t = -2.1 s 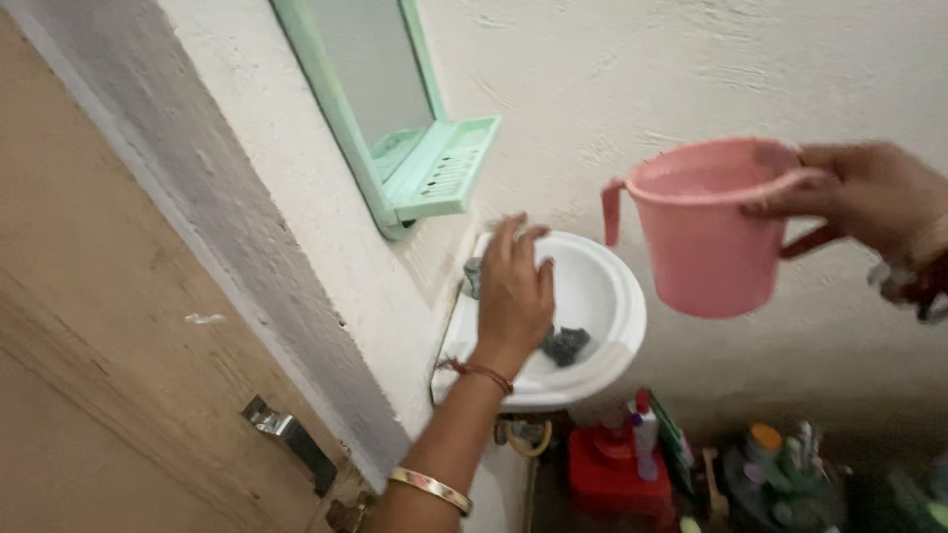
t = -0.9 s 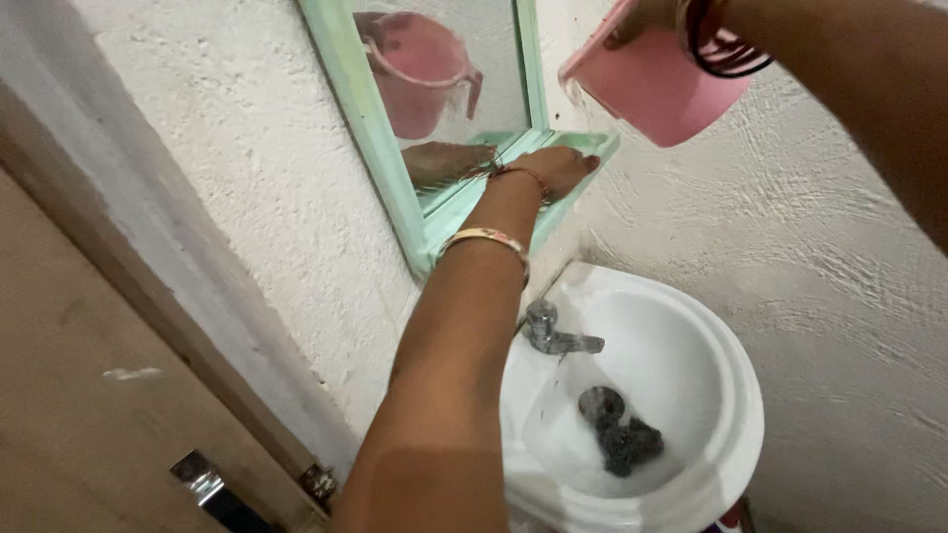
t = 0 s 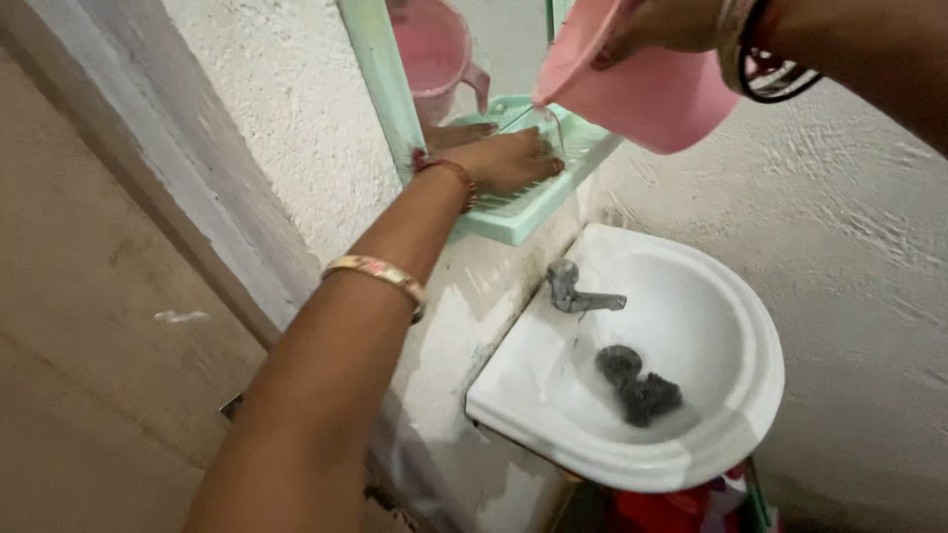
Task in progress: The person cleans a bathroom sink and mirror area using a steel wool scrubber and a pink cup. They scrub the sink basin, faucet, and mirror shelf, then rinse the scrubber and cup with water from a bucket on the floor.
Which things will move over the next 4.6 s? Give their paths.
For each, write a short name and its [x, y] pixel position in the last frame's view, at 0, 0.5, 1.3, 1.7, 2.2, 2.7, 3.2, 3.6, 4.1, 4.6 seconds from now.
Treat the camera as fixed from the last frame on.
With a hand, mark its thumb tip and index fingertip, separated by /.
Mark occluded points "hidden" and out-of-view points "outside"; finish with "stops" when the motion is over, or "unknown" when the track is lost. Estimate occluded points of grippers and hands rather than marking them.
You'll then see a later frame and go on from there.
pink plastic mug: [640, 77] [619, 122] [656, 297] [633, 301] [661, 321] stops
dark steel wool scrubber: [649, 398] [649, 398] [649, 398] [649, 398] [613, 422] [616, 431] [616, 431] [616, 431] [616, 431] [613, 438]
left hand: [561, 164]/[548, 164] [538, 206]/[523, 175] [569, 208]/[580, 176] [572, 213]/[579, 192] [580, 208]/[594, 174] [557, 221]/[582, 151] [544, 223]/[581, 159] [559, 238]/[586, 162] [555, 213]/[582, 159] [546, 217]/[573, 169]
right hand: [601, 68]/[607, 30] [655, 113]/[654, 73] [674, 309]/[689, 286] [655, 345]/[667, 320] [606, 403]/[608, 398] [629, 273]/[624, 292] [724, 169]/[710, 166] [562, 137]/[555, 129] [647, 124]/[653, 111] [591, 436]/[575, 422]

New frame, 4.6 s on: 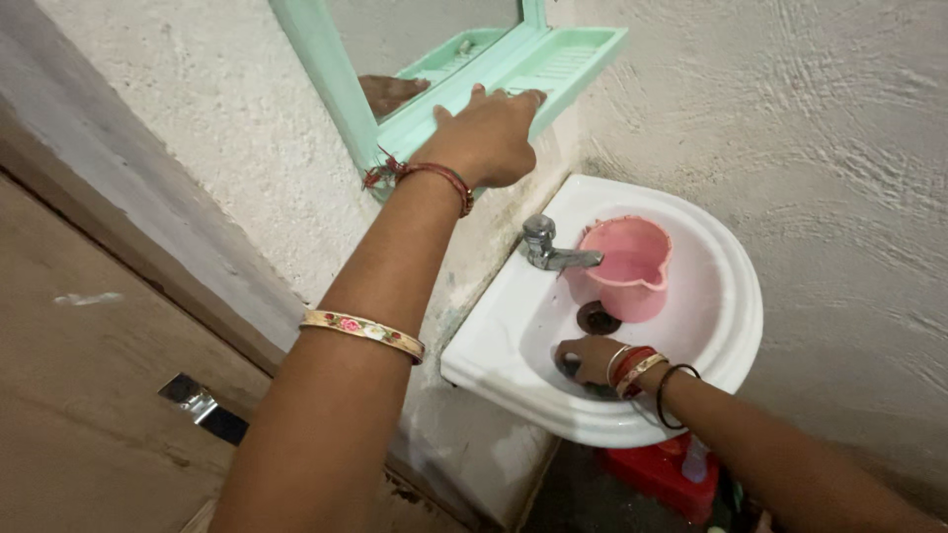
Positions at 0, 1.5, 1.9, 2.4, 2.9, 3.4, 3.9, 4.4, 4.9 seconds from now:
dark steel wool scrubber: [590, 378] outside outside outside outside outside outside outside [405, 82]
left hand: [507, 150]/[535, 93] [538, 169]/[536, 82] [534, 184]/[544, 101] [537, 186]/[532, 97] [519, 157]/[528, 73] [536, 116]/[494, 90] [513, 154]/[491, 117] [503, 163]/[498, 112] [519, 164]/[510, 126]
right hand: [575, 376]/[560, 365] outside outside outside unknown

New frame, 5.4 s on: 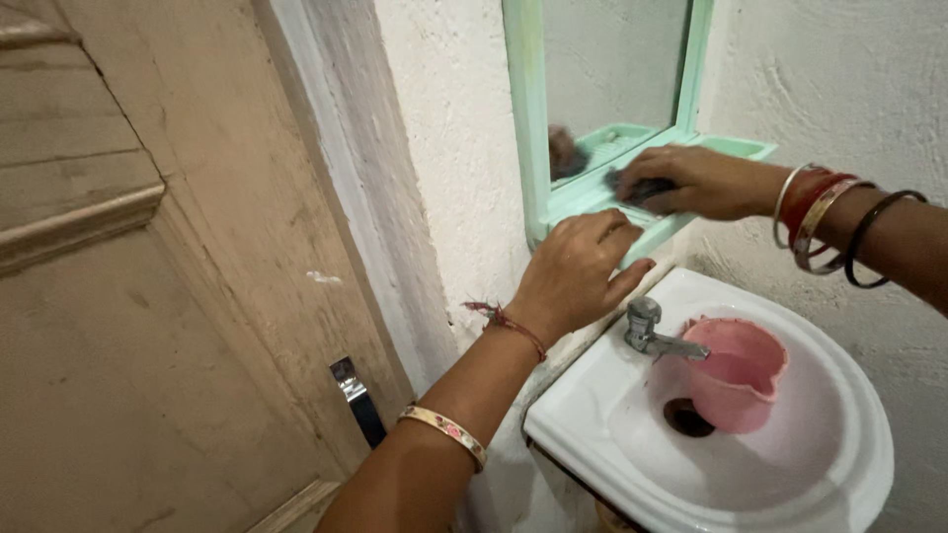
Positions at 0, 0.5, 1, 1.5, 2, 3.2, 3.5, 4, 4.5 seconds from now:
dark steel wool scrubber: [637, 187] [630, 178] [705, 152] [707, 172] [646, 202] [783, 365] [772, 377] [754, 395] [730, 343]
left hand: [648, 265]/[637, 231] [652, 259]/[639, 225] [646, 269]/[637, 235] [649, 271]/[639, 238] [650, 273]/[636, 244] [710, 403]/[719, 384] [709, 450]/[707, 407] [722, 420]/[713, 376] [752, 359]/[695, 312]
right hand: [649, 204]/[634, 195] [632, 203]/[610, 182] [696, 168]/[675, 155] [706, 185]/[701, 174] [660, 211]/[655, 198] [781, 367]/[796, 352] [740, 387]/[744, 386] [746, 373]/[734, 375] [743, 339]/[717, 328]

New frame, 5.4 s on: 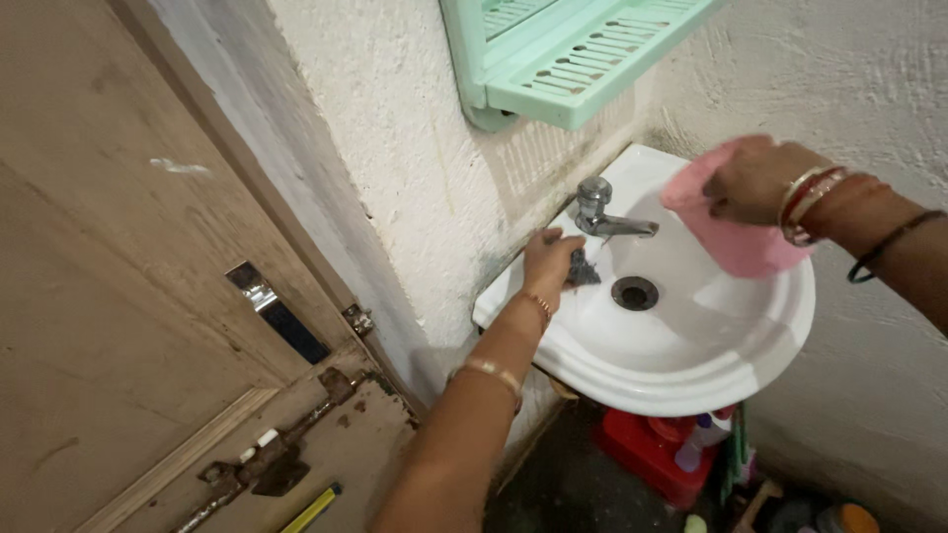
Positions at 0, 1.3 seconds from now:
pink plastic mug: [736, 212] [771, 302]
left hand: [584, 234]/[571, 227] [682, 353]/[678, 334]
right hand: [713, 211]/[729, 217] [793, 335]/[811, 341]

